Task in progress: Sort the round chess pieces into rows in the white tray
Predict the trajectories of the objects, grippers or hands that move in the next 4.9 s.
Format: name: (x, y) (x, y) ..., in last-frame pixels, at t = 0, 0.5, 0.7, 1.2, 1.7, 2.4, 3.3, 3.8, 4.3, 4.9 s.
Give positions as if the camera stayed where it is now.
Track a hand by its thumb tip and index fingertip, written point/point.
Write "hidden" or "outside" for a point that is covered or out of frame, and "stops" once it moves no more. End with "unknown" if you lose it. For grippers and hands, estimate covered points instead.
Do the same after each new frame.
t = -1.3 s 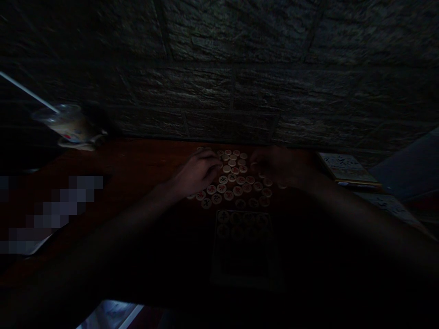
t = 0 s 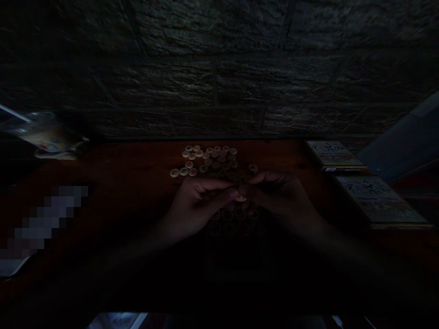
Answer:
left hand: (240, 192)/(244, 195) (239, 196)/(241, 184) (239, 193)/(243, 187) (242, 198)/(251, 190) (237, 192)/(248, 185) (242, 202)/(248, 181) (239, 203)/(239, 186) (239, 203)/(244, 185) (234, 208)/(247, 197) (241, 197)/(240, 186)
right hand: (238, 193)/(243, 190) (239, 197)/(241, 189) (233, 206)/(241, 195) (238, 205)/(242, 201) (241, 195)/(240, 190) (241, 191)/(241, 191) (241, 192)/(231, 187) (242, 189)/(233, 186) (241, 198)/(241, 184) (248, 198)/(241, 192)

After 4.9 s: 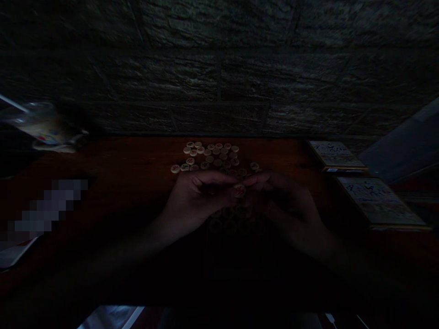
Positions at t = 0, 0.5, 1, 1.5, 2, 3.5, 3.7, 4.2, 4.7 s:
round wooden chess piece with red character: (239, 191) (243, 195) (220, 242) hidden hidden (216, 241) stops
left hand: (242, 195)/(242, 184) (245, 199)/(243, 189) (227, 185)/(229, 193) (228, 188)/(232, 195) (228, 190)/(231, 195) (195, 158)/(199, 159) (200, 164)/(204, 161) (209, 165)/(216, 162) (209, 165)/(217, 166)
right hand: (250, 196)/(243, 190) (242, 209)/(240, 195) (231, 249)/(218, 245) (226, 244)/(210, 243) (229, 247)/(222, 248) (269, 165)/(264, 160) (264, 169)/(259, 164) (259, 173)/(251, 166) (218, 162)/(216, 168)

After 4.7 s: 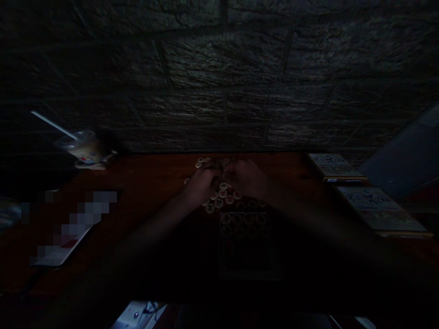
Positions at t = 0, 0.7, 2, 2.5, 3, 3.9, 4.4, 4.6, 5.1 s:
left hand: (218, 178)/(226, 178) (213, 174)/(220, 176) (195, 163)/(199, 160) (199, 167)/(203, 166) (197, 173)/(200, 172) (204, 183)/(206, 182) (203, 177)/(205, 180) stops
right hand: (226, 175)/(225, 180) (225, 174)/(222, 170) (230, 173)/(227, 176) (228, 168)/(225, 174) (233, 162)/(229, 166) (233, 172)/(231, 172) (231, 171)/(233, 173) (230, 167)/(233, 172) (234, 165)/(235, 171)

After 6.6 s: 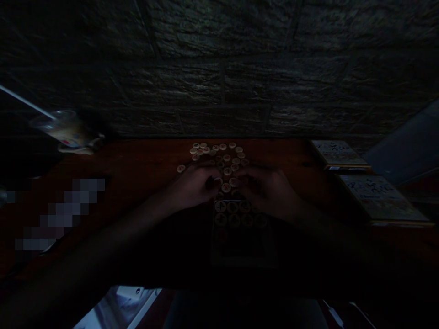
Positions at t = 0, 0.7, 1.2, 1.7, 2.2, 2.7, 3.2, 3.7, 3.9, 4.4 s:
round wooden chess piece with red character: hidden (233, 190) (236, 195) (238, 193) (242, 192) (237, 187) (237, 186) (241, 186) (242, 189) (238, 182)
left hand: (218, 183)/(222, 185) (237, 204)/(233, 190) (235, 203)/(237, 189) (237, 200)/(234, 196) (237, 193)/(236, 198) (239, 187)/(240, 187) (240, 194)/(239, 185) (239, 185)/(240, 187) (241, 192)/(239, 184) (240, 195)/(239, 179)
right hand: (240, 183)/(234, 182) (235, 188)/(233, 180) (237, 193)/(236, 186) (241, 192)/(235, 186) (238, 202)/(239, 193) (241, 190)/(233, 181) (241, 190)/(238, 181) (239, 197)/(240, 186) (241, 196)/(239, 184) (241, 194)/(240, 179)

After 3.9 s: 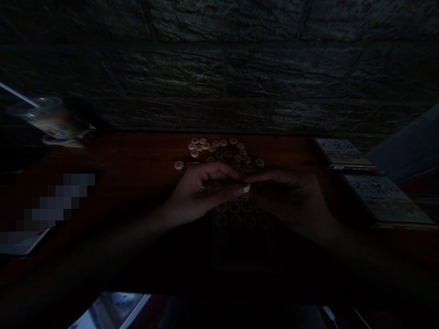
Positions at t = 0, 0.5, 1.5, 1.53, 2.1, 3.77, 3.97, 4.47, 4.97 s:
round wooden chess piece with red character: (246, 188) (242, 181) (243, 187) (243, 187) (236, 225) hidden hidden hidden hidden
left hand: (244, 192)/(243, 183) (244, 194)/(243, 177) (239, 193)/(242, 191) (237, 192)/(242, 190) (223, 177)/(231, 173) (222, 181)/(232, 175) (224, 180)/(232, 176) (222, 181)/(232, 176) (221, 178)/(228, 176)
right hand: (245, 196)/(244, 183) (245, 194)/(244, 177) (242, 202)/(239, 187) (242, 201)/(239, 188) (246, 233)/(239, 227) (248, 237)/(247, 240) (247, 237)/(247, 240) (247, 235)/(244, 238) (250, 211)/(264, 223)

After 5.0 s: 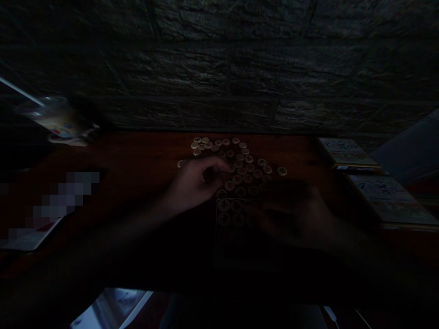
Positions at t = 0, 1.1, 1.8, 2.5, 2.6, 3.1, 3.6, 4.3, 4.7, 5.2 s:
round wooden chess piece with red character: hidden (236, 179) (245, 181) (246, 189) (247, 189) (246, 182) (245, 185) (249, 187) (251, 192) (245, 181)
left hand: (223, 177)/(231, 175) (236, 189)/(239, 171) (245, 191)/(244, 173) (246, 187)/(247, 187) (247, 188)/(249, 183) (248, 191)/(251, 177) (247, 191)/(255, 181) (246, 187)/(252, 183) (249, 196)/(255, 182) (247, 189)/(251, 177)
right hand: (252, 210)/(267, 222) (258, 181)/(256, 187) (247, 187)/(245, 179) (244, 185)/(247, 191) (244, 184)/(247, 191) (244, 195)/(243, 183) (244, 192)/(249, 192) (241, 200)/(246, 192) (247, 184)/(250, 194) (248, 197)/(247, 179)

